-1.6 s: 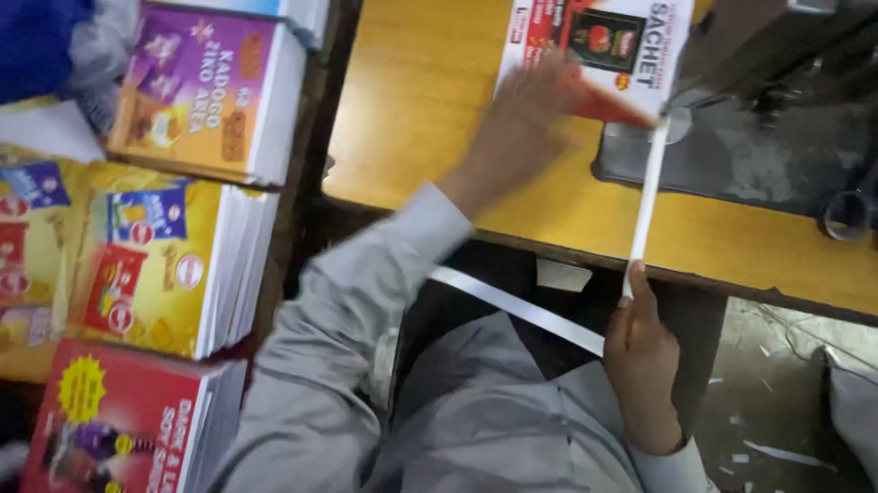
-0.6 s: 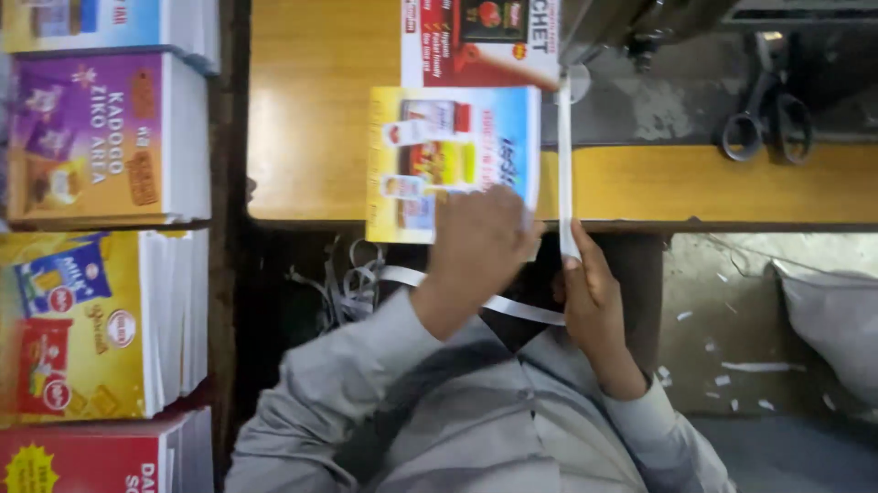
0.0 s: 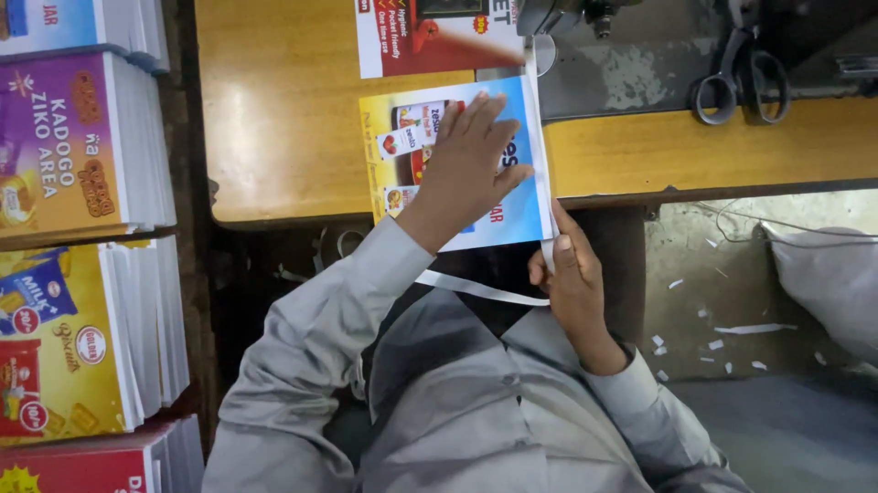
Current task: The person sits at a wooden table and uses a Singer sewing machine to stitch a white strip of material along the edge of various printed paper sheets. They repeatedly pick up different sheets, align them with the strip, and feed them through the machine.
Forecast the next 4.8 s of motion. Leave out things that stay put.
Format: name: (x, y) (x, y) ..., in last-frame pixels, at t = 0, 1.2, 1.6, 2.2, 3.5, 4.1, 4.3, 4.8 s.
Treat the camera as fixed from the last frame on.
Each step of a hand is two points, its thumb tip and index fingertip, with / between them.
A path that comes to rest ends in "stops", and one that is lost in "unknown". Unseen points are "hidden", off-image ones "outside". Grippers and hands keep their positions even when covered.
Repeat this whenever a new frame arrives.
white fabric strip: (547, 219) (540, 197) (540, 180) (538, 165) (534, 113) (543, 189) (541, 185) (547, 194)
blue and yellow Zesta sheet: (453, 167) (452, 160) (452, 134) (454, 85) (444, 26) (423, 30) stops
left hand: (534, 171)/(516, 128) (548, 186)/(532, 128) (544, 159)/(529, 107) (537, 170)/(529, 140) (522, 97)/(523, 82) (541, 181)/(545, 153) (542, 217)/(545, 192) (115, 105)/(17, 72)
right hand: (564, 238)/(551, 201) (543, 248)/(542, 211) (541, 229)/(544, 192) (540, 220)/(542, 182) (540, 130)/(533, 99) (547, 234)/(542, 188) (554, 247)/(539, 208) (549, 249)/(550, 212)

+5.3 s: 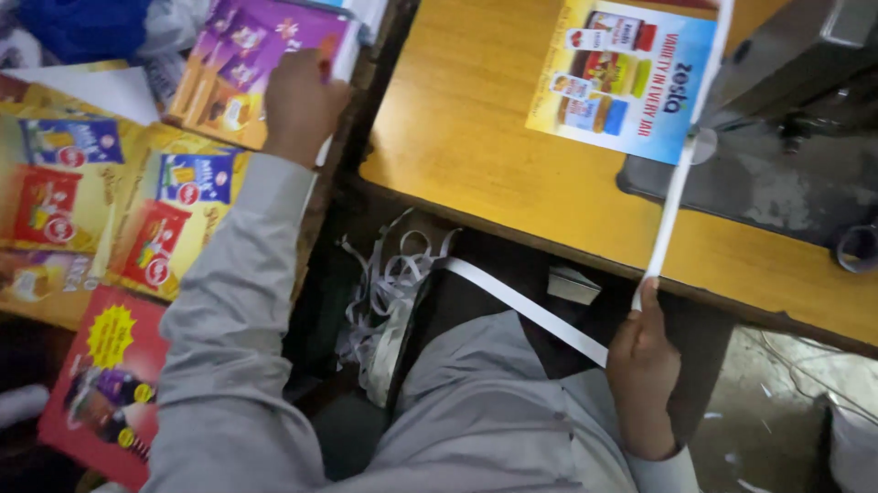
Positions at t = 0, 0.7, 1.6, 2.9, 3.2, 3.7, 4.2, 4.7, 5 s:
white fabric strip: (653, 270) (654, 274) (653, 276) (662, 253) (658, 265) (656, 258) (666, 236) (675, 197) (676, 190)
purple and orange Kadogo sheet: (258, 75) (542, 211) (561, 233) (576, 184) (581, 175) (583, 172) (595, 147) (606, 113) (609, 105)
left hand: (335, 83)/(322, 69) (638, 232)/(631, 228) (640, 236)/(682, 214) (671, 205)/(682, 170) (685, 217)/(669, 196) (657, 255)/(663, 221) (656, 235)/(660, 218) (658, 190)/(666, 188) (664, 167)/(679, 168)
right hand: (636, 318)/(651, 285) (648, 316)/(656, 281) (639, 322)/(651, 291) (657, 274)/(668, 244) (651, 296)/(664, 262) (645, 310)/(656, 271) (657, 284)/(663, 247) (668, 237)/(675, 202) (674, 216)/(675, 187)

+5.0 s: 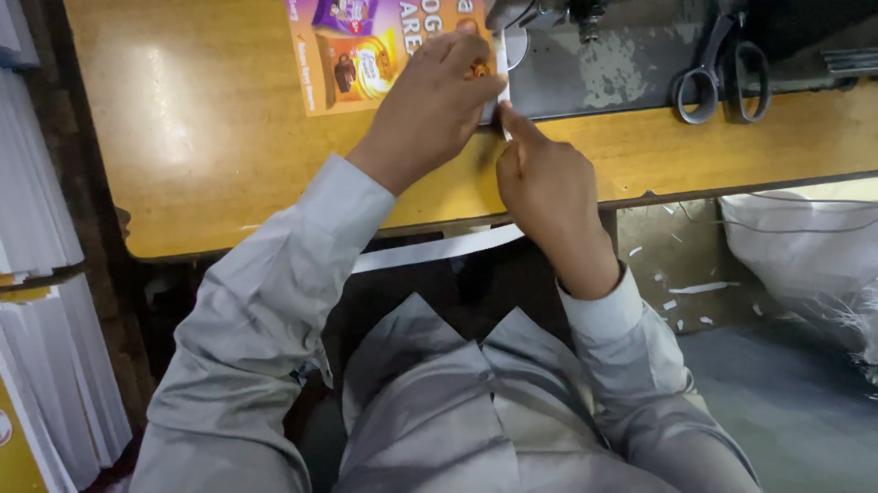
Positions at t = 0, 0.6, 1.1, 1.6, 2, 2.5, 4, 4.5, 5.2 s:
white fabric strip: (505, 116) (516, 194) (525, 207) (517, 220) (513, 219) (514, 162) (519, 229) (516, 203) (517, 202)
yellow biscuit sheet: outside outside outside outside outside (412, 205) (421, 212) (415, 185) (410, 149)
left hand: (480, 95)/(495, 90) (492, 122)/(495, 116) (462, 273)/(470, 246) (56, 431)/outside outside (507, 212)/(505, 209) (526, 213)/(509, 168) (518, 182)/(504, 136) (515, 139)/(502, 99)
right hand: (514, 147)/(504, 109) (526, 244)/(519, 200) (524, 273)/(525, 234) (519, 276)/(520, 234) (517, 279)/(518, 234) (541, 276)/(532, 239) (523, 282)/(522, 245) (521, 257)/(520, 218) (520, 228)/(518, 187)

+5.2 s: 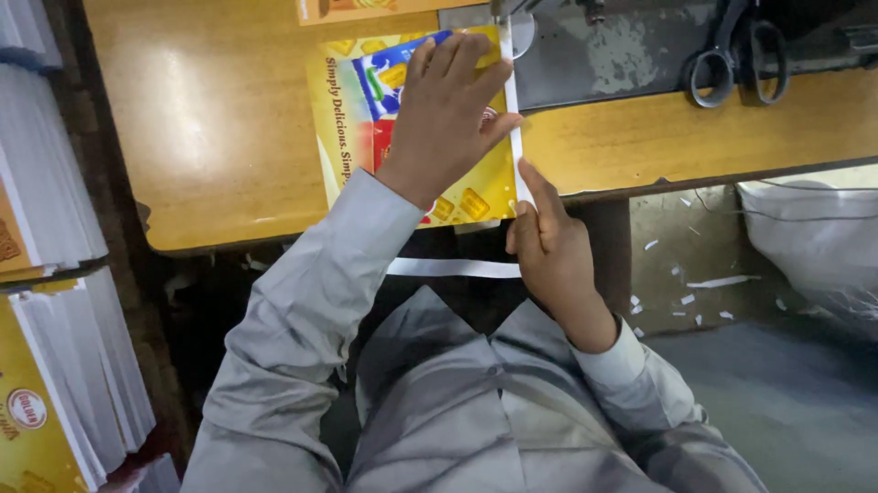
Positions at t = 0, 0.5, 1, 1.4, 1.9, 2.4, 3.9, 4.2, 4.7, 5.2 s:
white fabric strip: (521, 181) (520, 178) (516, 153) (512, 117) (508, 102) (515, 187) (525, 254) (524, 241) (526, 211) (527, 208)
yellow biscuit sheet: (414, 131) (409, 105) (404, 78) (401, 43) (391, 26) (394, 42) (406, 54) stops
red soy sauce sheet: outside outside outside outside outside outside outside outside outside (411, 149)
left hand: (518, 117)/(504, 75) (530, 143)/(508, 100) (506, 170)/(512, 148) (502, 129)/(505, 115) (496, 84)/(498, 73) (505, 118)/(500, 107) outside outside outside (511, 126)/(494, 109)
right hand: (524, 206)/(523, 166) (527, 239)/(528, 193) (526, 214)/(521, 169) (526, 166)/(517, 124) (522, 124)/(511, 91) (522, 216)/(523, 170) (534, 272)/(520, 229) (529, 263)/(524, 225) (529, 269)/(528, 223) (532, 266)/(532, 221)

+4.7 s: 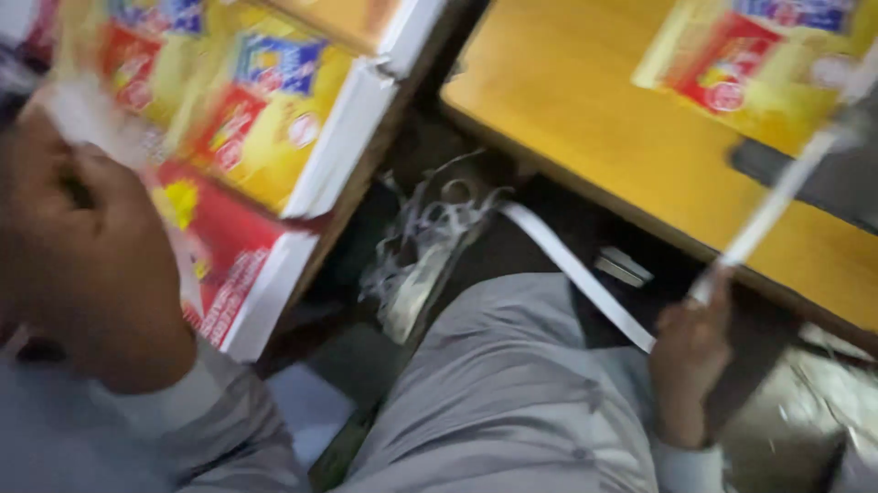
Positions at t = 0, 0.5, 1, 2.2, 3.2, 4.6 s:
white fabric strip: (734, 255) (733, 254) (727, 280) (735, 260) (731, 265) (746, 249)
red soy sauce sheet: (123, 178) (707, 143) (711, 167) (681, 189) (682, 190) (717, 141)
left hand: (89, 159)/(109, 164) (790, 178)/(780, 158) (725, 228)/(750, 190) (732, 211)/(785, 201) (744, 261)/(769, 213) (779, 207)/(811, 160)
right hand: (700, 301)/(721, 268) (704, 300)/(724, 270) (724, 305)/(738, 272) (695, 304)/(723, 278) (701, 301)/(723, 276) (728, 276)/(756, 247)

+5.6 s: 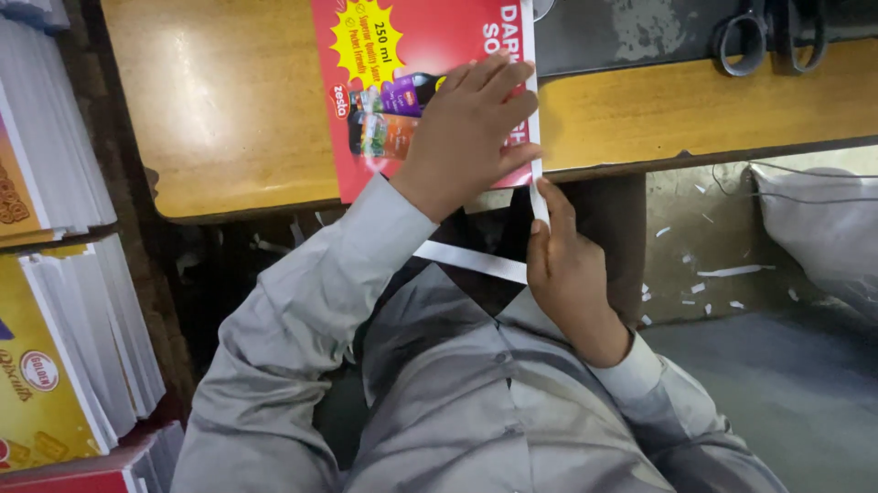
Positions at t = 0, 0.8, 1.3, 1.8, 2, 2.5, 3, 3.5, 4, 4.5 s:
white fabric strip: (538, 185) (532, 88) (528, 55) (536, 105) (537, 163) (536, 167) (537, 161) (536, 160) (536, 157) (536, 129)
red soy sauce sheet: (425, 90) (422, 5) outside outside (416, 0) (412, 18) outside hidden hidden hidden
left hand: (538, 154)/(528, 109) (513, 80)/(519, 79) (501, 28)/(511, 36) (516, 75)/(537, 58) (535, 75)/(518, 74) (539, 114)/(529, 87) (543, 174)/(531, 146) (544, 173)/(530, 150) (554, 170)/(534, 140) (542, 118)/(530, 89)
right hand: (537, 228)/(542, 185) (544, 136)/(534, 93) (539, 89)/(530, 53) (543, 135)/(539, 90) (546, 199)/(542, 154) (538, 232)/(541, 187) (540, 239)/(545, 195) (536, 240)/(542, 196) (538, 229)/(532, 180) (539, 190)/(541, 141)

